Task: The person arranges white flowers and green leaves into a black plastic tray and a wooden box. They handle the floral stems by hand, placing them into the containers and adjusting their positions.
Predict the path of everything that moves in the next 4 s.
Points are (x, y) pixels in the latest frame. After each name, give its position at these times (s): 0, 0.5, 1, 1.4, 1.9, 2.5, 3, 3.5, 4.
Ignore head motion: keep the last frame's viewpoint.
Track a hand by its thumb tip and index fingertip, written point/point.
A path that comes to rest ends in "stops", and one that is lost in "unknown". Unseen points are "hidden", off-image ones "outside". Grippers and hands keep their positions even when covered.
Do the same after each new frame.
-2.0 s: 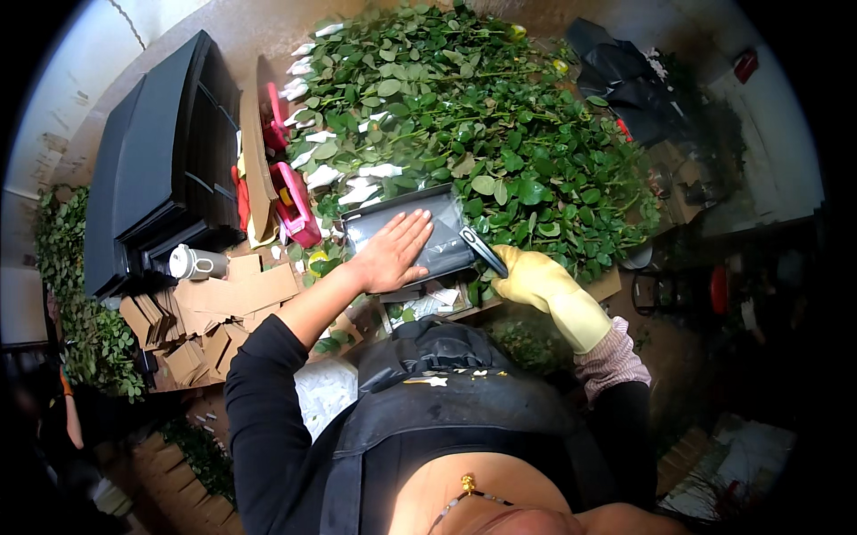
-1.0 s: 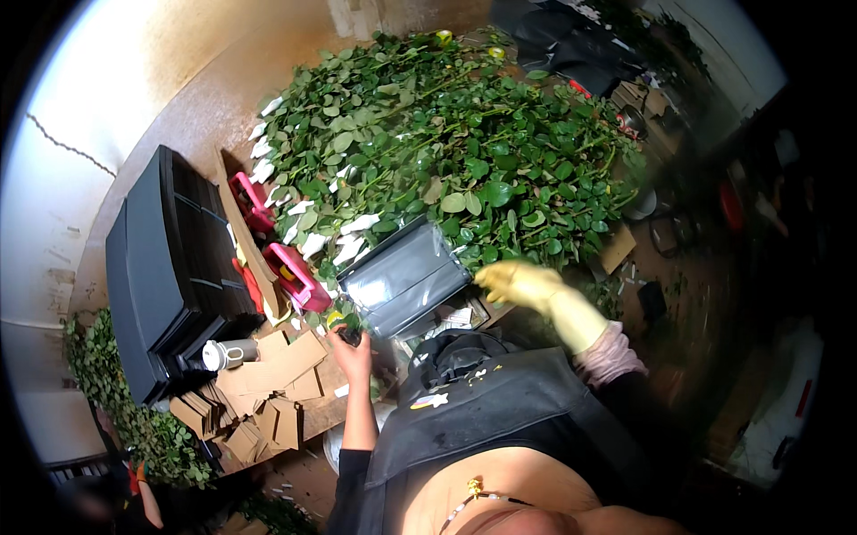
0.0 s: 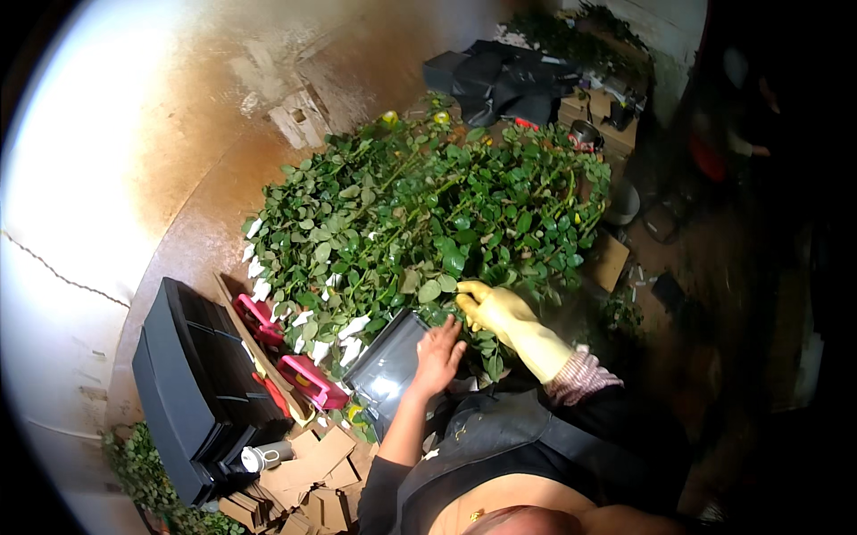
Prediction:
left hand: (465, 344)/(456, 321) (374, 408)/(370, 404) (328, 378)/(335, 384) (348, 397)/(352, 402) (406, 364)/(404, 380) (330, 383)/(327, 389) (359, 425)/(371, 421) (348, 392)/(356, 392) (413, 292)/(409, 271)
right hand: (460, 302)/(458, 296) (404, 355)/(415, 375) (400, 367)/(406, 376) (403, 369)/(406, 377) (406, 340)/(406, 350) (397, 367)/(400, 373) (354, 425)/(360, 428) (373, 443)/(381, 446) (477, 328)/(470, 343)

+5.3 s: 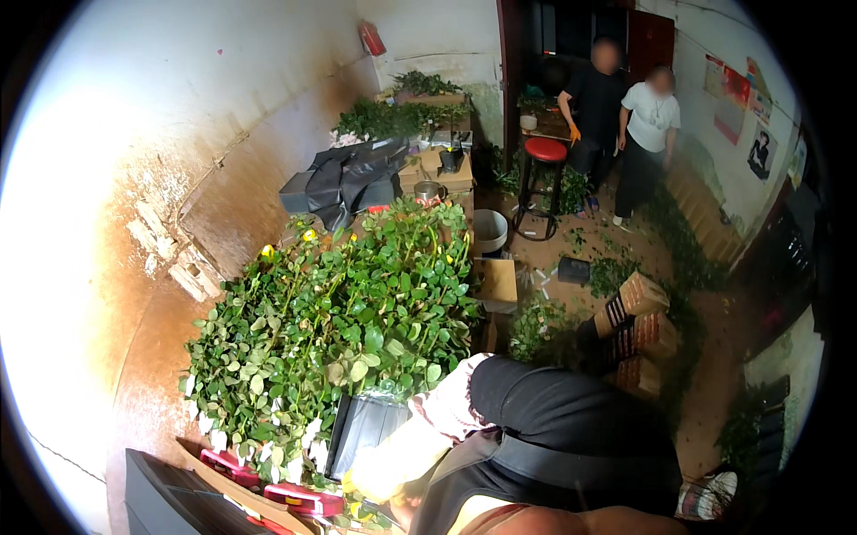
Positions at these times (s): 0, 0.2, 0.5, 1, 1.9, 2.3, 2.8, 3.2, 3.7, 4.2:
rose bouquet in black wrapping: (368, 431) (368, 432) (359, 408) (448, 328) (626, 282) (603, 295) (568, 307) (552, 310) (578, 277) (604, 251)
left hand: (399, 481)/(399, 479) (387, 487)/(389, 483) (332, 482)/(339, 463) (352, 428)/(371, 357) (549, 263)/(581, 254) (576, 304)/(565, 270) (546, 306)/(534, 291) (531, 302)/(520, 295) (517, 260)/(540, 255) (561, 230)/(567, 228)
right hand: (377, 513)/(377, 494) (377, 515)/(371, 491) (379, 506)/(367, 475) (544, 286)/(520, 301) (620, 290)/(603, 258) (596, 300)/(580, 273) (578, 319)/(558, 300) (559, 329)/(542, 314) (583, 265)/(559, 259) (616, 243)/(604, 242)

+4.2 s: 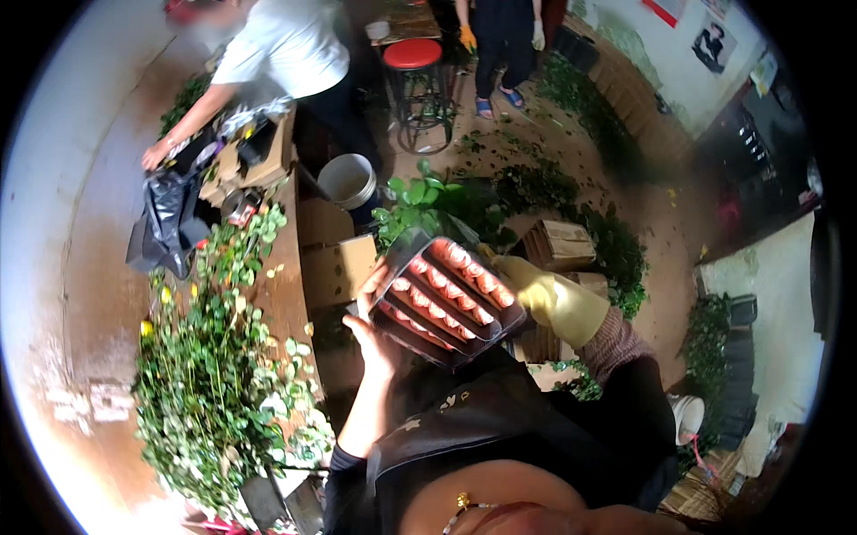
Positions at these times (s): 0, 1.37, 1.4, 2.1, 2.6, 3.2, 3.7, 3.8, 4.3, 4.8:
rose bouquet in black wrapping: (445, 297) (486, 78) (486, 77) hidden hidden hidden hidden hidden hidden hidden
long corrugated cardboard sheet: (340, 270) (340, 270) (340, 270) (340, 270) (338, 273) (315, 336) (254, 530) outside outside (275, 528)
left hand: (340, 320)/(378, 266) (462, 481)/(466, 487) (463, 480)/(467, 486) (497, 464)/(502, 468) (508, 455)/(512, 457) (421, 460)/(419, 463) (327, 445)/(319, 434) (319, 463)/(317, 457) (288, 524)/(296, 508) (311, 493)/(309, 493)
right hand: (481, 246)/(457, 251) (497, 98)/(494, 90) (495, 97)/(493, 90) (375, 288)/(374, 282) (363, 269)/(367, 263) (360, 288)/(377, 286) (223, 426)/(215, 434) (127, 441)/(120, 459) (199, 516)/(198, 518) (253, 497)/(248, 487)

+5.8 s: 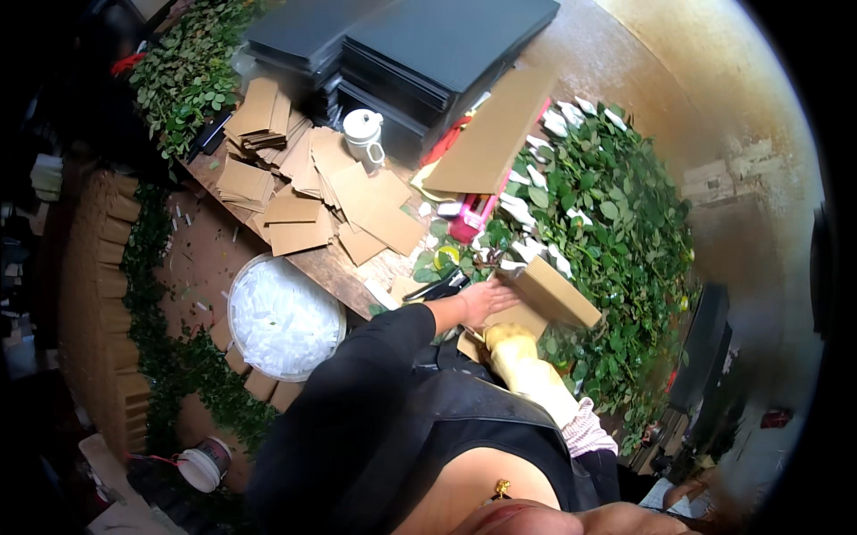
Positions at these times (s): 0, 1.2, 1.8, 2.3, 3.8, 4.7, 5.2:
long corrugated cardboard sheet: (525, 314) (521, 328) (509, 321) stops
small cardboard rectangle: hidden (500, 314) (489, 310) stops
long-stemmed rose: hidden hidden hidden hidden (638, 311) (509, 351) (510, 350)
long-stemmed rose: hidden hidden hidden hidden hidden (586, 299) (625, 331)
left hand: (490, 326)/(517, 299) (490, 325)/(502, 310) (474, 315)/(484, 309) (462, 322)/(489, 311) (461, 327)/(484, 314) (458, 325)/(470, 319) (463, 329)/(474, 321)
right hand: (478, 343)/(483, 328) (508, 321)/(506, 330) (496, 316)/(498, 329) (493, 367)/(495, 362) (638, 335)/(642, 323) (589, 312)/(588, 304) (642, 350)/(648, 340)

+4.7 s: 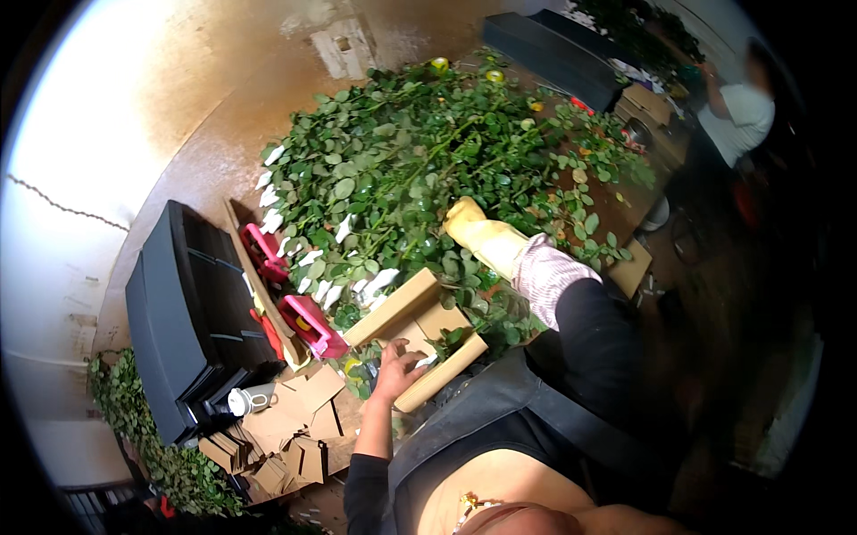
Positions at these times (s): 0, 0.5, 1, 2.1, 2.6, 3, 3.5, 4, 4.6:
long-stemmed rose: (435, 233) (406, 268) (457, 334) hidden (453, 338) stops
long-stemmed rose: hidden hidden hidden hidden hidden (414, 199) (426, 198) (383, 188) (451, 304)
left hand: (424, 371)/(423, 357) (428, 367)/(425, 354) (428, 370)/(420, 343) (422, 356)/(404, 332) (423, 358)/(414, 337) (416, 350)/(412, 339) (415, 347)/(411, 338) (413, 343)/(411, 337) (415, 348)/(389, 330)
right hand: (455, 226)/(450, 222) (456, 225)/(446, 213) (518, 286)/(512, 283) (478, 291)/(478, 293) (469, 247)/(462, 239) (428, 162)/(428, 163) (482, 175)/(449, 149) (402, 156)/(388, 149) (495, 271)/(501, 265)

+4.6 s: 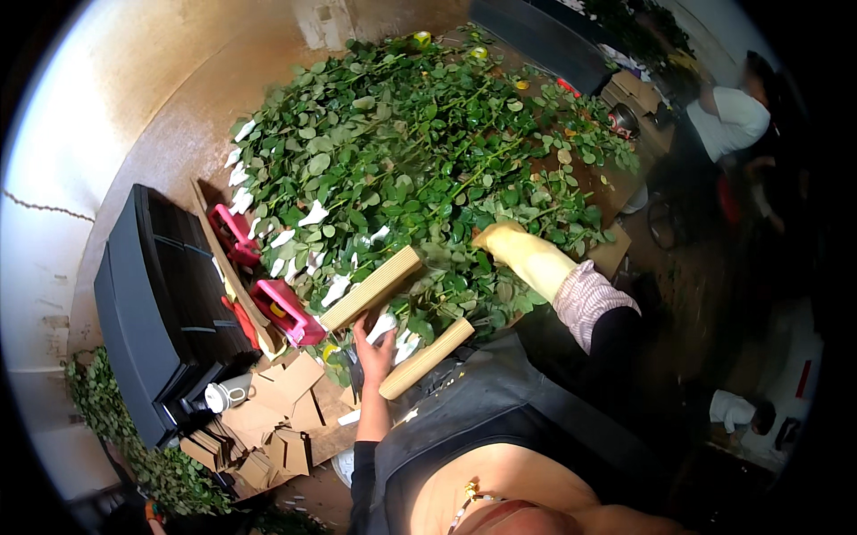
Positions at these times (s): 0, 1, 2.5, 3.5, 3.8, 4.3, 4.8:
long-stemmed rose: (433, 325) (433, 325) (433, 325) (426, 324) (421, 325) (401, 335) (401, 335)
long-stemmed rose: (431, 285) hidden (390, 309) stops
long-stemmed rose: hidden (419, 270) (388, 301) stops
white foam bud sleeves: hidden hidden (357, 345) (378, 354) (379, 356) (398, 353) (392, 379)
left hand: (394, 331)/(367, 313) (400, 329)/(382, 310) (357, 330)/(360, 340) (386, 349)/(377, 357) (383, 351)/(382, 356) (409, 355)/(403, 355) (370, 380)/(378, 384)
right hand: (476, 250)/(482, 244) (484, 211)/(466, 209) (405, 307)/(402, 285) (418, 322)/(416, 299) (415, 323)/(411, 301) (426, 339)/(424, 329) (426, 334)/(428, 327)

